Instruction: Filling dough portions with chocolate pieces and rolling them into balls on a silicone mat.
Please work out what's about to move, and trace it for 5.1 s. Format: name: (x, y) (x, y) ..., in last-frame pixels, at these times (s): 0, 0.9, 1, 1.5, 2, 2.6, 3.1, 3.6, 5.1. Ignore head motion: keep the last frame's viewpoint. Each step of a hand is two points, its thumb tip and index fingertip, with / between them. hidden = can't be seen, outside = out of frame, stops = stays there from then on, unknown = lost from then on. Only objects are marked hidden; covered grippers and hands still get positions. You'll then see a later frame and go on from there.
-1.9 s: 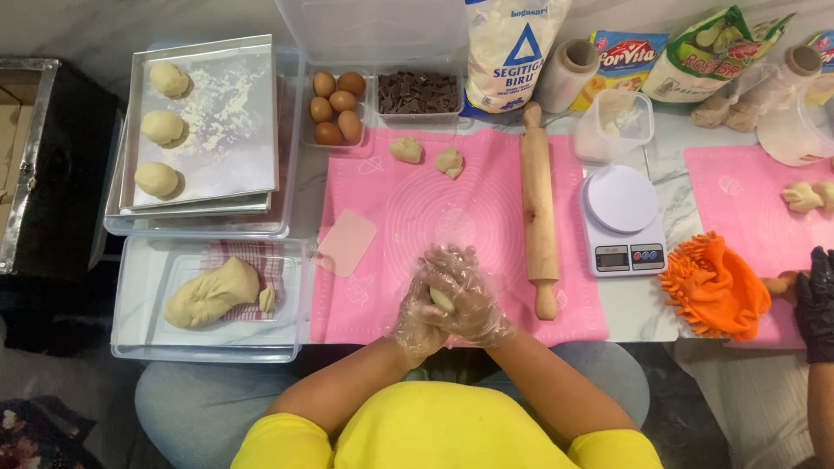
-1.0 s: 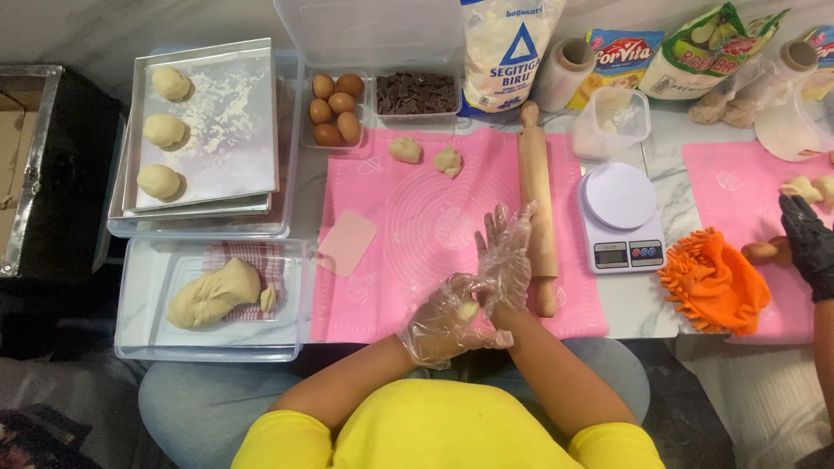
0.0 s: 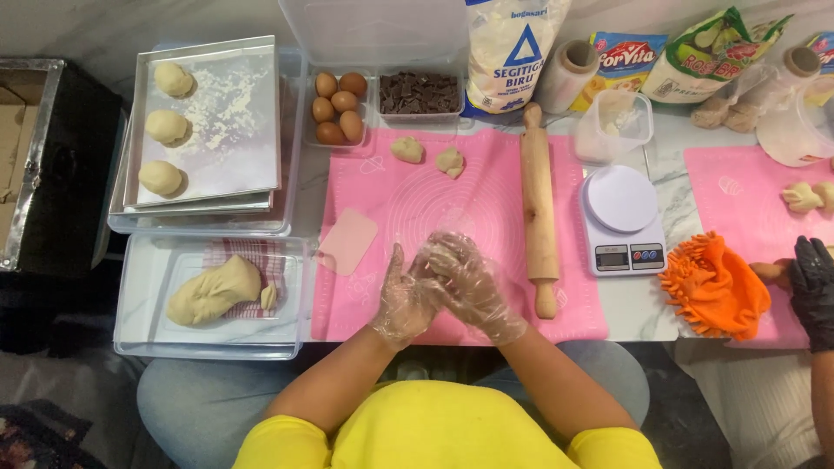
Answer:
dough portion: (440, 267) (445, 276) (445, 277) (448, 283) (431, 283) hidden hidden (444, 292) (447, 282)
left hand: (398, 248)/(437, 241) (403, 302)/(424, 237) (414, 273)/(441, 233) (410, 254)/(450, 236) (390, 236)/(436, 221) (410, 253)/(449, 236) (415, 311)/(421, 258) (412, 291)/(432, 244) (407, 245)/(443, 233)
right hand: (428, 263)/(431, 239) (433, 287)/(423, 248) (432, 292)/(419, 252) (443, 286)/(443, 238) (425, 315)/(419, 268) (409, 334)/(397, 281) (428, 312)/(427, 243) (482, 311)/(467, 241) (440, 298)/(437, 233)

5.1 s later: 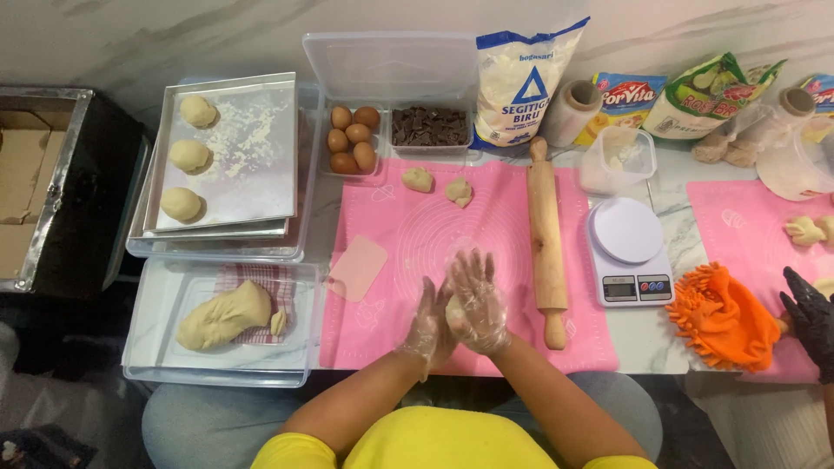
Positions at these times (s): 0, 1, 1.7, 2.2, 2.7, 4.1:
dough portion: (456, 313) hidden (462, 283) (471, 279) stops
wooden rolling pin: (546, 238) (546, 238) (546, 238) (546, 238) (546, 238) (557, 217)
left hand: (417, 275)/(452, 262) (404, 291)/(427, 258) (410, 277)/(434, 248) (424, 295)/(415, 263) (408, 297)/(408, 265) (420, 295)/(406, 264)
right hand: (450, 328)/(448, 264) (432, 335)/(433, 280) (449, 275)/(456, 247) (479, 257)/(480, 244) (444, 266)/(454, 227) (565, 281)/(583, 254)

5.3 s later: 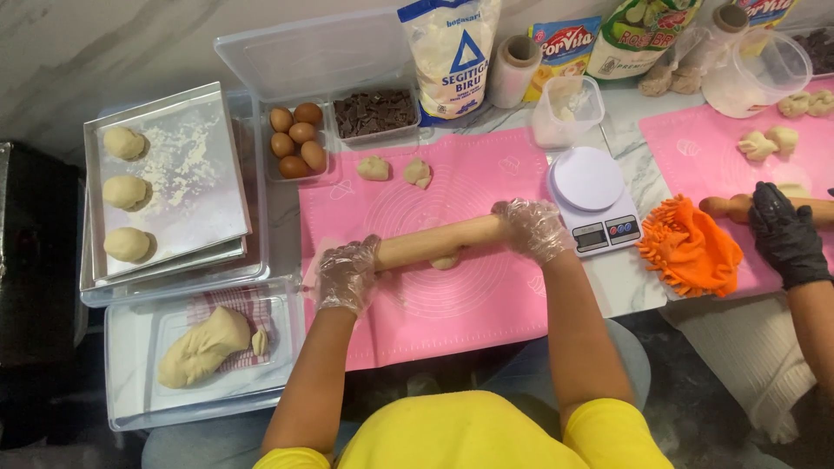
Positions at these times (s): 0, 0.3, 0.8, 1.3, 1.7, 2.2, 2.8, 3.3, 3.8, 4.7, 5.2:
wooden rolling pin: (438, 242) (443, 242) (443, 245) (445, 250) (444, 259) (446, 272) (448, 273) (448, 258) (443, 248) (442, 254) (442, 272)
left hand: (379, 278)/(378, 242) (394, 264)/(375, 251) (391, 261)/(376, 243) (384, 280)/(377, 253) (391, 295)/(382, 267) (386, 304)/(384, 276) (392, 328)/(389, 278) (409, 250)/(389, 220) (396, 212)/(378, 188) (405, 234)/(390, 201) (415, 280)/(399, 242)
right hand: (512, 219)/(510, 222) (509, 238)/(514, 224) (506, 220)/(516, 227) (510, 241)/(507, 224) (519, 248)/(501, 227) (538, 280)/(514, 245) (514, 305)/(517, 251) (500, 270)/(507, 222) (496, 238)/(498, 206) (495, 253)/(492, 216) (495, 302)/(500, 253)

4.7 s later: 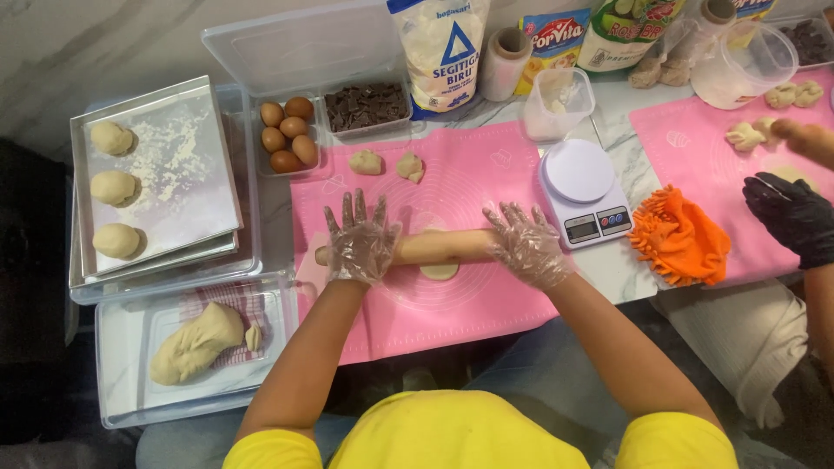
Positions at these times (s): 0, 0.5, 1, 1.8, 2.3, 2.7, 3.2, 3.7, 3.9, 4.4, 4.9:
wooden rolling pin: (435, 248) (436, 266) (438, 279) (434, 244) (432, 233) (429, 237) (495, 199) (513, 191) stops
left hand: (398, 228)/(382, 195) (409, 274)/(392, 236) (409, 307)/(395, 269) (401, 226)/(384, 200) (394, 200)/(374, 173) (392, 261)/(366, 225) (382, 292)/(364, 263) (324, 242)/(310, 235) (308, 224)/(292, 219) (302, 225)/(288, 194) (305, 203)/(280, 188)
right hand: (488, 246)/(484, 209) (488, 295)/(493, 246) (493, 328)/(497, 274) (477, 248)/(480, 206) (466, 235)/(470, 201) (450, 257)/(459, 224) (499, 245)/(518, 238) (510, 236)/(550, 244) (549, 230)/(507, 215) (542, 225)/(503, 212) (527, 241)/(505, 216)

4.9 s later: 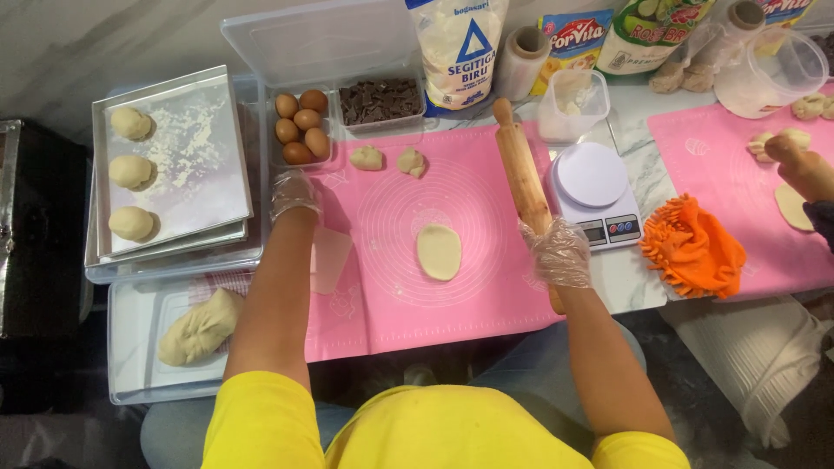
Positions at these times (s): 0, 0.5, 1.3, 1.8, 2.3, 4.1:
wooden rolling pin: (528, 193) (520, 198) (502, 193) stops
left hand: (320, 197)/(296, 181) (333, 259)/(331, 235) (407, 301)/(409, 285) (377, 295)/(375, 284) (372, 293)/(372, 282) (371, 289)/(373, 279)
right hand: (540, 246)/(518, 219) (513, 231)/(544, 220) (469, 240)/(466, 230) (425, 123)/(425, 113) (395, 111)/(399, 104) (400, 94)/(398, 84)

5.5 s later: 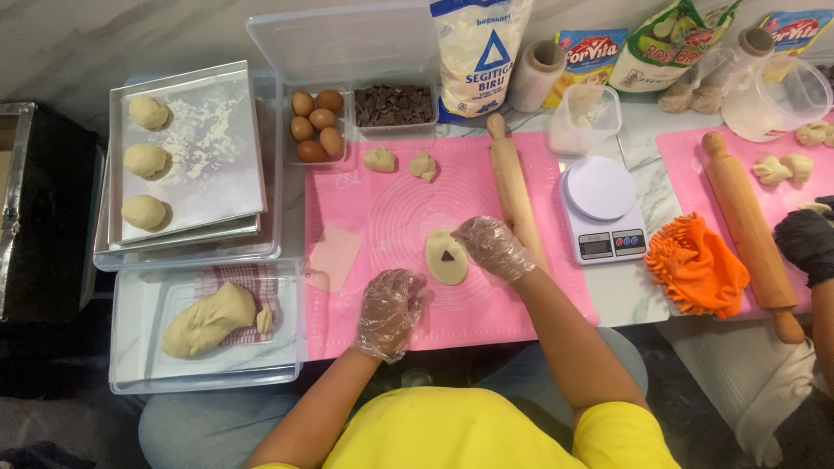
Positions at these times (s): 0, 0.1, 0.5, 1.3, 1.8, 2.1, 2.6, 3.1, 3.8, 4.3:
left hand: (425, 298)/(422, 283) (425, 297)/(422, 283) (425, 297)/(421, 282) (424, 296)/(421, 283) (437, 295)/(433, 276) (453, 291)/(451, 262) (459, 289)/(456, 250) stops

